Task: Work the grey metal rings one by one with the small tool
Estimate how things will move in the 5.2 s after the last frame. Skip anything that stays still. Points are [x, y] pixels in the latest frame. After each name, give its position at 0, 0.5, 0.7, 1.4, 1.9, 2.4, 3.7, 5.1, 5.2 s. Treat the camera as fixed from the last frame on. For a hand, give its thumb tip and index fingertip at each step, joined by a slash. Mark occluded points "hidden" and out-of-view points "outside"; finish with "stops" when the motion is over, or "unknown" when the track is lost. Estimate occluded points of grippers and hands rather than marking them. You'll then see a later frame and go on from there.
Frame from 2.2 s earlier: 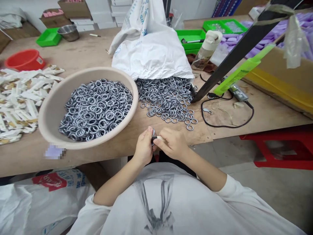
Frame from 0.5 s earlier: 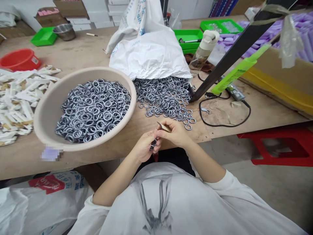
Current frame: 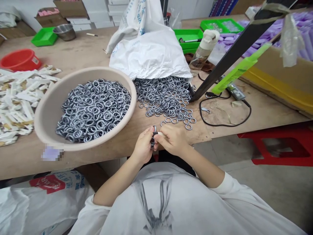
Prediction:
small white-handled blade tool: [158, 133] [166, 118] [163, 124] [168, 123] [163, 121] [149, 112] [162, 124] [154, 123] [157, 126]
bunch of grey metal rings: [154, 137] [154, 140] [149, 137] [155, 139] [162, 150] hidden hidden hidden hidden
bunch of grey metal rings: hidden hidden hidden hidden hidden hidden [155, 128] [146, 131] [148, 129]
left hand: [156, 126]/[155, 136] [159, 132]/[156, 142] [154, 129]/[155, 129] [158, 130]/[155, 140] [161, 139]/[160, 150] [115, 117]/[112, 108] [156, 124]/[158, 131] [145, 125]/[148, 130] [149, 125]/[150, 133]
right hand: [155, 135]/[161, 140] [163, 121]/[167, 125] [163, 125]/[165, 125] [162, 126]/[162, 130] [161, 124]/[168, 133] [150, 114]/[151, 111] [154, 127]/[154, 124] [147, 126]/[150, 130] [149, 130]/[152, 131]

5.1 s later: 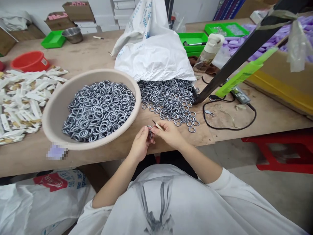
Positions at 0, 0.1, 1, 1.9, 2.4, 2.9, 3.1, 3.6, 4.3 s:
small white-handled blade tool: [157, 125] [161, 128] [156, 134] [162, 124] [168, 124] [167, 129] [164, 124] [167, 121] [171, 126]
bunch of grey metal rings: [150, 133] [152, 131] [153, 136] [147, 138] [152, 137] [160, 136] [158, 134] [163, 141] [161, 140]
left hand: [149, 127]/[151, 131] [152, 127]/[153, 135] [157, 128]/[152, 137] [153, 129]/[151, 131] [156, 125]/[159, 133] [164, 128]/[160, 137] [162, 128]/[158, 138] [164, 134]/[159, 144] [167, 131]/[168, 141]
right hand: [150, 128]/[153, 131] [152, 132]/[155, 132] [154, 137]/[162, 143] [163, 126]/[163, 126] [161, 125]/[163, 130] [158, 133]/[160, 129] [163, 126]/[164, 131] [165, 123]/[168, 131] [165, 128]/[165, 132]

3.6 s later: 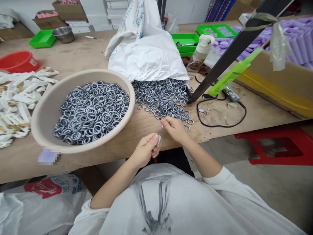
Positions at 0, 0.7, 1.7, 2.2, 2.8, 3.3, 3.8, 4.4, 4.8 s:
small white-handled blade tool: [162, 120] [166, 125] [163, 117] [165, 112] [164, 125] [161, 128] [159, 128] [157, 125] [151, 111]
bunch of grey metal rings: hidden hidden hidden hidden [158, 131] [155, 132] [151, 130] [153, 132] [147, 132]
left hand: [159, 133]/[155, 144] [162, 131]/[163, 140] [116, 116]/[122, 113] [146, 126]/[150, 126] [161, 129]/[161, 134] [159, 126]/[157, 136] [153, 123]/[151, 137] [154, 127]/[151, 140] [147, 128]/[149, 129]
right hand: [160, 122]/[164, 131] [160, 128]/[160, 132] [158, 121]/[160, 115] [159, 114]/[158, 117] [157, 127]/[155, 128] [155, 130]/[155, 127] [157, 129]/[160, 134] [158, 123]/[163, 132] [150, 112]/[152, 111]

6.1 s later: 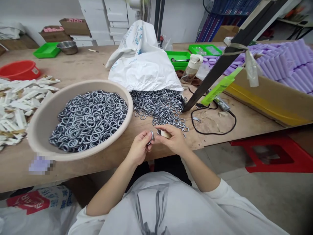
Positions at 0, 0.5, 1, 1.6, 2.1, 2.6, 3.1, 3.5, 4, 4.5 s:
small white-handled blade tool: [164, 133] [156, 140] [161, 131] [162, 132] [157, 138] [160, 126] [153, 122] [159, 126] [162, 131] [159, 134]
bunch of grey metal rings: [151, 138] [150, 140] [149, 142] [155, 143] [151, 142] [158, 153] [139, 145] [142, 137] [147, 141] [149, 149]
left hand: [154, 133]/[152, 138] [152, 133]/[151, 143] [152, 138]/[151, 147] [157, 133]/[159, 143] [154, 135]/[151, 143] [159, 145]/[154, 156] [143, 135]/[144, 139] [150, 133]/[148, 136] [152, 138]/[152, 139] [155, 136]/[153, 143]
right hand: [155, 137]/[154, 129] [153, 140]/[158, 145] [157, 132]/[160, 134] [155, 131]/[157, 138] [156, 138]/[156, 141] [158, 128]/[159, 134] [153, 124]/[156, 122] [152, 128]/[153, 132] [154, 134]/[155, 133] [154, 135]/[152, 136]

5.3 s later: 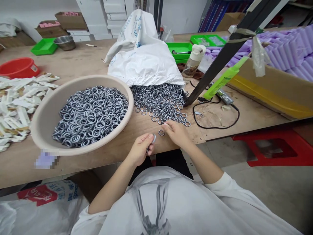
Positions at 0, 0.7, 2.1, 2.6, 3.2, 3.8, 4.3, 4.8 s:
small white-handled blade tool: [165, 124] [161, 128] [159, 120] [157, 124] [153, 135] [157, 122] [151, 136] [151, 138]
bunch of grey metal rings: [152, 142] [154, 139] [154, 146] [141, 143] [148, 141] stops
left hand: [155, 136]/[152, 145] [154, 126]/[158, 132] [157, 137]/[154, 146] [145, 130]/[148, 136] [152, 129]/[150, 137] [152, 132]/[151, 140] [148, 129]/[146, 137] [149, 129]/[148, 137]
right hand: [161, 126]/[162, 128] [154, 127]/[151, 130] [156, 122]/[162, 132] [152, 125]/[153, 130] [152, 135]/[156, 138] [155, 123]/[162, 131] [146, 139]/[155, 142] [148, 141]/[158, 144]

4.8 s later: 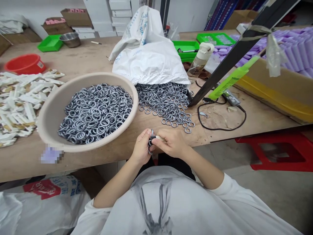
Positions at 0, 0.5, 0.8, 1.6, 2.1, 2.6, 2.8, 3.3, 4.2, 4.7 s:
small white-handled blade tool: [156, 137] [157, 115] [155, 114] [159, 133] [158, 137] [160, 124] [148, 113] [165, 125] [156, 129] [163, 120]
bunch of grey metal rings: [151, 140] [149, 139] [142, 139] [153, 138] [154, 138] [159, 143] [132, 120] hidden hidden hidden
grey metal ring: hidden hidden hidden hidden hidden hidden hidden [158, 130] [153, 129] [162, 141]
left hand: [154, 129]/[152, 136] [154, 131]/[154, 137] [145, 129]/[148, 132] [155, 130]/[153, 138] [155, 132]/[154, 140] [159, 138]/[156, 148] [131, 120]/[135, 117] [151, 127]/[154, 123] [153, 124]/[150, 134] [161, 134]/[158, 145]
right hand: [152, 140]/[162, 144] [153, 118]/[158, 117] [153, 118]/[154, 120] [158, 134]/[160, 139] [156, 138]/[166, 144] [151, 125]/[156, 131] [149, 115]/[148, 114] [160, 127]/[157, 131] [154, 132]/[161, 140] [162, 121]/[166, 131]

